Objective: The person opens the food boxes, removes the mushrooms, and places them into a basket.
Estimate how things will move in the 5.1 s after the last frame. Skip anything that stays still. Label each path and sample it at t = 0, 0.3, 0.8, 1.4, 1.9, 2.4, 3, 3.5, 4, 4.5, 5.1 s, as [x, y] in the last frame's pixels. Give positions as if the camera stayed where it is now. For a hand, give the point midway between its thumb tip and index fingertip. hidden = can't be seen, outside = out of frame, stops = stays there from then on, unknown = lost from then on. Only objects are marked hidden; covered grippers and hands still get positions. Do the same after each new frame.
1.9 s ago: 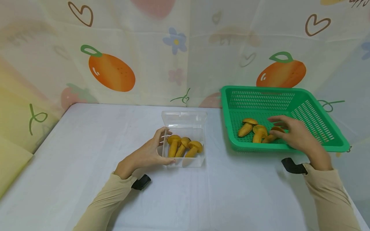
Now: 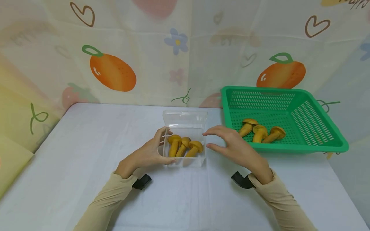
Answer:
yellow-brown mushroom: [194, 150] [194, 150] [194, 150] [193, 150] [192, 151] [186, 150] [186, 151] [190, 146] [210, 134] [234, 126] [245, 121]
right hand: [202, 141] [195, 142] [188, 146] [189, 145] [184, 146] [180, 149] [180, 151] [186, 144] [206, 133] [233, 124] [245, 118]

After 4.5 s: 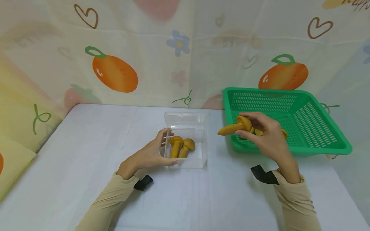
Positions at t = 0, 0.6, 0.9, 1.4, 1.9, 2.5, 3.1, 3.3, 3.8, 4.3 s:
yellow-brown mushroom: [236, 127] [247, 123] [253, 123] [256, 128] [253, 131] [249, 133] stops
right hand: [234, 125] [247, 119] [253, 120] [255, 124] [251, 128] [251, 129] [243, 127] [238, 130] [217, 137] [204, 143]

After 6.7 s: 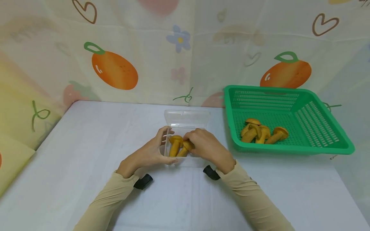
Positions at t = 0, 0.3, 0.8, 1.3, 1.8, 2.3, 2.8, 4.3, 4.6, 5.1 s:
yellow-brown mushroom: [186, 148] [185, 148] [182, 147] [180, 147] [182, 144] [194, 135] [212, 130] [252, 120] [247, 124] [243, 130]
right hand: [183, 146] [183, 146] [179, 145] [174, 144] [177, 142] [190, 132] [208, 128] [248, 117] [243, 121] [239, 127]

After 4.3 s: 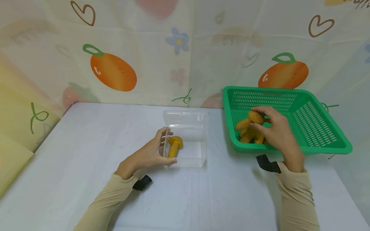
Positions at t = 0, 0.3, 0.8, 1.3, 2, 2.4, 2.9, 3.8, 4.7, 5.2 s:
yellow-brown mushroom: [250, 121] [246, 124] [241, 130] [239, 131] stops
right hand: [247, 118] [242, 121] [238, 127] [238, 127] [234, 126] [218, 133] [194, 142] [173, 148] [170, 149] [170, 151]

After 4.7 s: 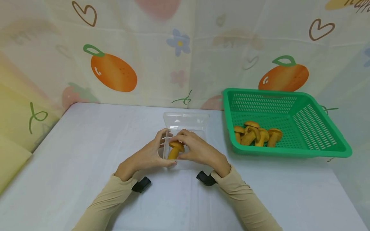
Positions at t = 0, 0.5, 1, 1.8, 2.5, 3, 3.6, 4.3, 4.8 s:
yellow-brown mushroom: [175, 150] [177, 151] [178, 148] [202, 137] [234, 129] [251, 128] [269, 130] [274, 135] [274, 138]
right hand: [170, 151] [170, 152] [172, 148] [198, 135] [231, 126] [249, 126] [268, 127] [272, 131] [272, 132]

